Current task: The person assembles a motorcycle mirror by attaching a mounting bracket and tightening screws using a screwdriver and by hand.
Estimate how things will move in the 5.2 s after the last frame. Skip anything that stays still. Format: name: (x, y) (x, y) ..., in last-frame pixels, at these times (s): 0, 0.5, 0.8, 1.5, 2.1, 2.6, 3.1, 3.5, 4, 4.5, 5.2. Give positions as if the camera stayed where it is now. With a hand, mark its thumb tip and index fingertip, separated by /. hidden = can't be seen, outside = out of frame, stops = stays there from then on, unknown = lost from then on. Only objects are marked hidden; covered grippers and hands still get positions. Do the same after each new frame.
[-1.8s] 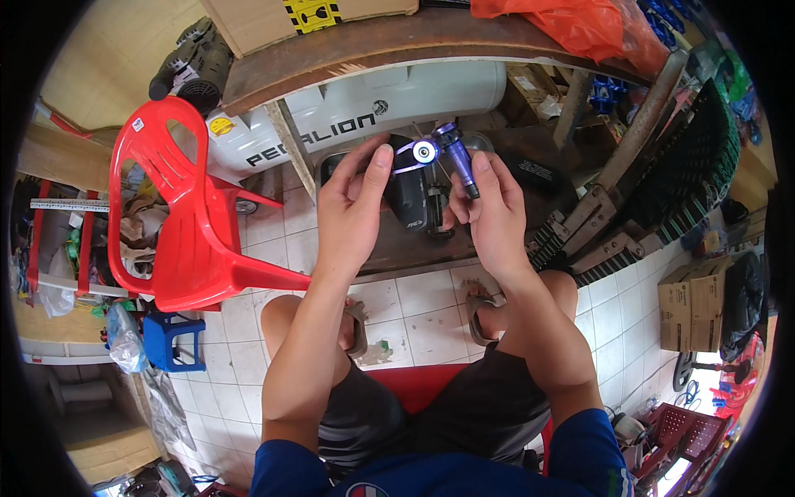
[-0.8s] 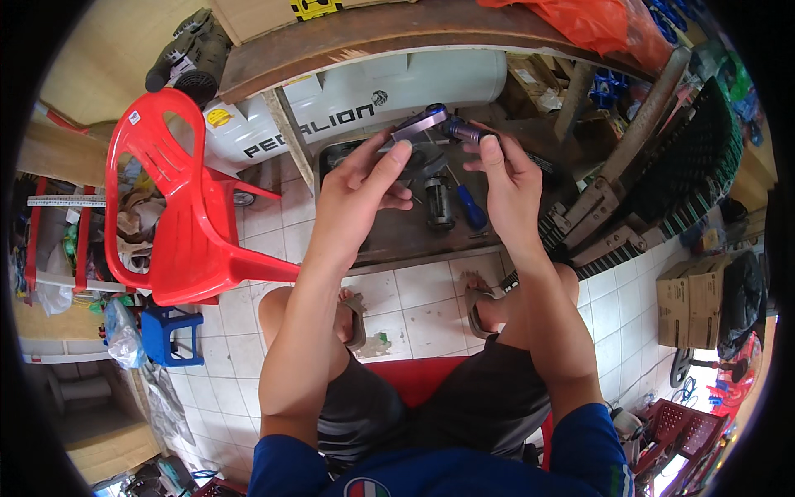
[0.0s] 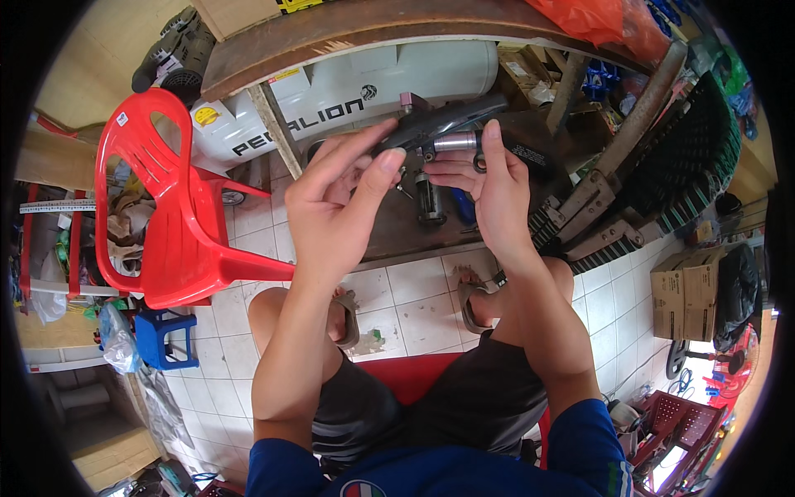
black motorcycle mirror with purple bracket: (437, 125) (450, 140) (453, 148) (416, 168) (434, 170) (403, 173) (396, 167) (389, 170) (408, 167) (389, 155) (420, 143)
left hand: (391, 157)/(386, 121) (406, 185)/(398, 137) (409, 189)/(404, 143) (415, 174)/(407, 150) (434, 184)/(379, 110) (448, 192)/(370, 131) (433, 203)/(373, 120) (422, 215)/(374, 122) (403, 188)/(378, 121) (349, 130)/(401, 121) (408, 166)/(399, 137)
right hand: (497, 119)/(447, 141) (504, 124)/(449, 134) (497, 129)/(450, 138) (432, 164)/(427, 182) (451, 143)/(447, 155) (441, 150)/(442, 128) (434, 143)/(429, 127) (434, 144)/(427, 136) (445, 148)/(425, 153) (448, 151)/(447, 129) (448, 157)/(439, 186)

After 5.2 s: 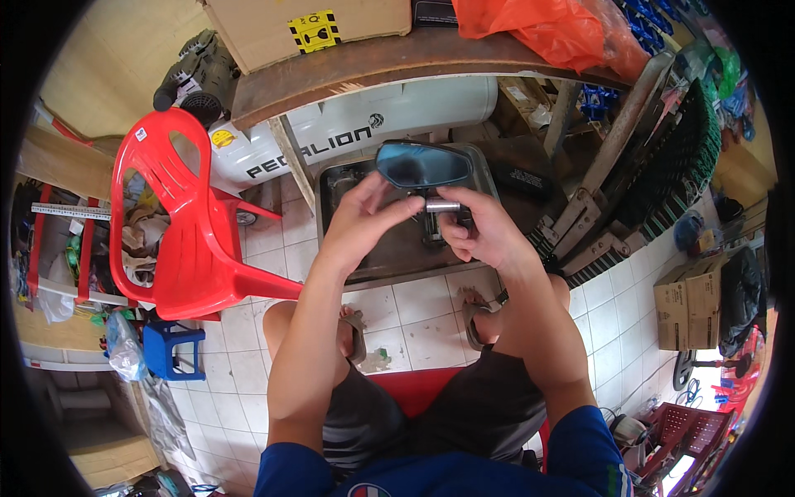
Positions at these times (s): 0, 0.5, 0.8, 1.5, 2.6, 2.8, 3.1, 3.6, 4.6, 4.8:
black motorcycle mirror with purple bracket: (422, 170) (426, 195) (432, 208) (390, 174) (401, 172) (404, 175) (406, 180) (385, 188) (360, 189) (350, 194)
left hand: (411, 191)/(404, 164) (410, 193)/(425, 171) (423, 222)/(425, 172) (374, 162)/(392, 180) (383, 169)/(384, 151) (389, 175)/(383, 136) (396, 185)/(382, 135) (395, 200)/(377, 139) (356, 203)/(355, 135) (340, 199)/(351, 135)
right hand: (447, 183)/(440, 209) (456, 168)/(441, 214) (465, 160)/(435, 202) (453, 165)/(424, 204) (436, 186)/(425, 175) (439, 186)/(429, 170) (439, 189)/(429, 168) (457, 172)/(420, 176) (459, 232)/(470, 213) (470, 221)/(475, 212)

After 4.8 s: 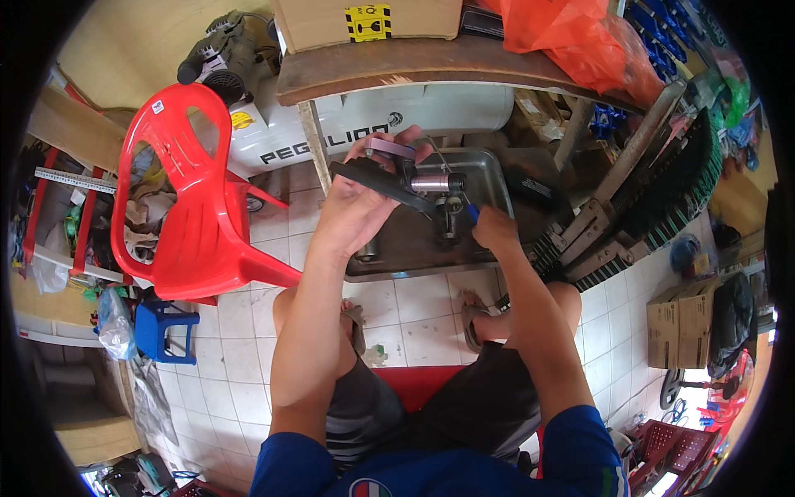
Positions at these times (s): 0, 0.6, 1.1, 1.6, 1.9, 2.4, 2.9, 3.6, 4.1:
black motorcycle mirror with purple bracket: (385, 181) (383, 142) (400, 150) (422, 154) (426, 157) (437, 168) (427, 172) (418, 165) (347, 155)
long blue-handled screwdriver: (468, 205) (521, 199) (569, 205) (528, 191) (521, 186) (527, 174) (512, 184) (518, 183) (608, 165)
left hand: (379, 185)/(389, 127) (373, 140)/(375, 136) (380, 139)/(391, 139) (393, 138)/(411, 143) (400, 142)/(413, 146) (417, 151)/(423, 141) (414, 154)/(418, 148) (390, 141)/(408, 144) (357, 141)/(391, 140)
right hand: (478, 225)/(484, 217) (558, 228)/(563, 216) (644, 241)/(647, 211) (607, 214)/(608, 176) (597, 206)/(595, 170) (601, 185)/(593, 147) (587, 206)/(571, 170) (571, 196)/(575, 166) (700, 190)/(701, 166)

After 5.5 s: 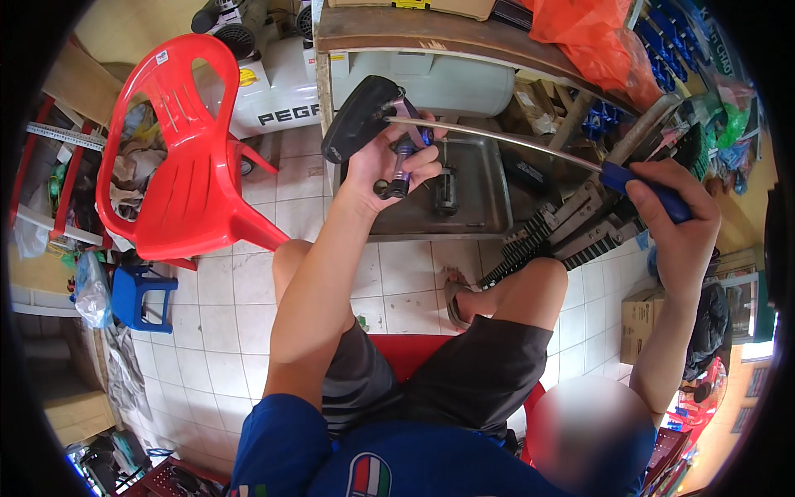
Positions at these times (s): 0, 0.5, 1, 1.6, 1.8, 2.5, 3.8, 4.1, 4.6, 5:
black motorcycle mirror with purple bracket: (369, 121) (374, 119) (375, 120) (389, 122) (388, 122) (391, 129) (383, 129) (374, 125) stops
long blue-handled screwdriver: (565, 157) (559, 153) (557, 156) (563, 166) (560, 168) (552, 175) (540, 190) (539, 184) (535, 187) (524, 193)
left hand: (388, 108)/(426, 119) (388, 107)/(431, 117) (392, 107)/(431, 118) (394, 100)/(418, 89) (380, 92)/(415, 87) (381, 95)/(421, 99) (377, 92)/(423, 110) (364, 88)/(411, 98) (373, 91)/(417, 106) (363, 87)/(411, 100)
right hand: (629, 190)/(638, 170) (618, 187)/(625, 168) (616, 193)/(625, 171) (615, 206)/(626, 182) (609, 211)/(621, 185) (595, 212)/(598, 186) (592, 239)/(589, 204) (608, 220)/(604, 181) (597, 210)/(589, 204) (589, 232)/(599, 195)

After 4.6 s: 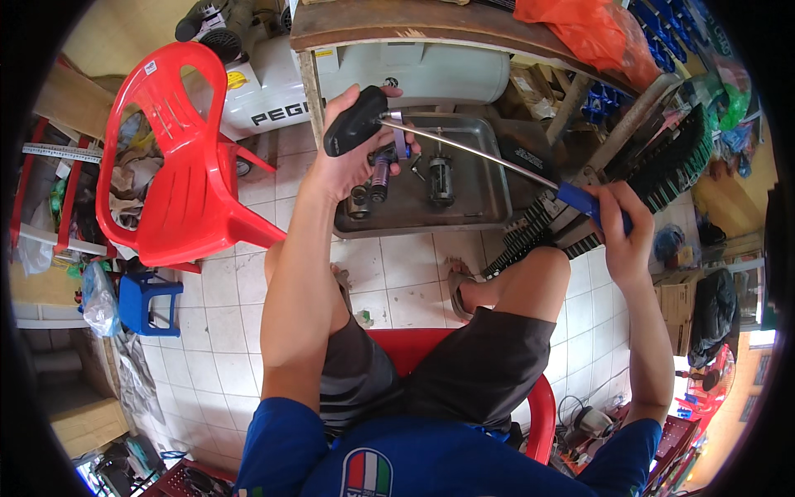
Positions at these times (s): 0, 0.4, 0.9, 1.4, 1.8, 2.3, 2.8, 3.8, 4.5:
black motorcycle mirror with purple bracket: (360, 123) (358, 118) (357, 120) (359, 120) (356, 118) (370, 120) (370, 120) (378, 124) (375, 125)
long blue-handled screwdriver: (528, 174) (515, 180) (521, 160) (536, 163) (526, 150) (548, 149) (551, 144) (549, 153) (548, 153)
left hand: (352, 85)/(401, 96) (342, 81)/(395, 91) (341, 83)/(391, 88) (343, 82)/(394, 86) (333, 82)/(384, 78) (348, 83)/(394, 78) (352, 82)/(391, 72) (366, 89)/(395, 80) (364, 89)/(395, 77)
right hand: (595, 196)/(586, 190) (586, 220)/(596, 180) (607, 172)/(583, 183) (611, 203)/(612, 180) (632, 165)/(600, 156) (638, 182)/(636, 148) (650, 158)/(632, 141) (643, 184)/(638, 152) (637, 170)/(626, 154)

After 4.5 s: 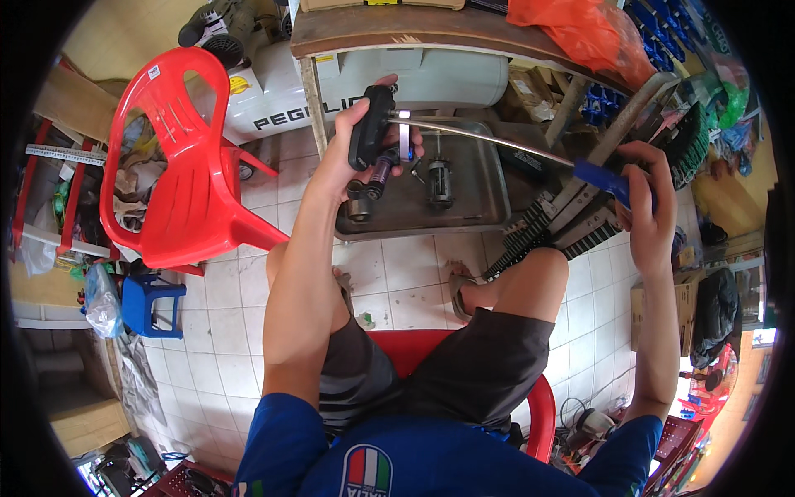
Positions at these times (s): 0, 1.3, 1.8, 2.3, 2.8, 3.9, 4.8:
black motorcycle mirror with purple bracket: (374, 129) (373, 128) (366, 123) (365, 123) (371, 123) (373, 124) (342, 122)
long blue-handled screwdriver: (543, 154) (556, 149) (545, 137) (541, 122) (541, 122) (536, 134) (504, 124)
left hand: (362, 94)/(393, 82) (357, 91)/(394, 77) (345, 89)/(379, 71) (343, 87)/(380, 71) (349, 90)/(381, 72) (353, 90)/(385, 74) (324, 89)/(354, 73)
right hand: (630, 168)/(620, 153) (636, 197)/(642, 145) (652, 158)/(629, 142) (642, 152)/(636, 121) (657, 140)/(633, 118) (634, 130)/(621, 115) (605, 120)/(589, 101)

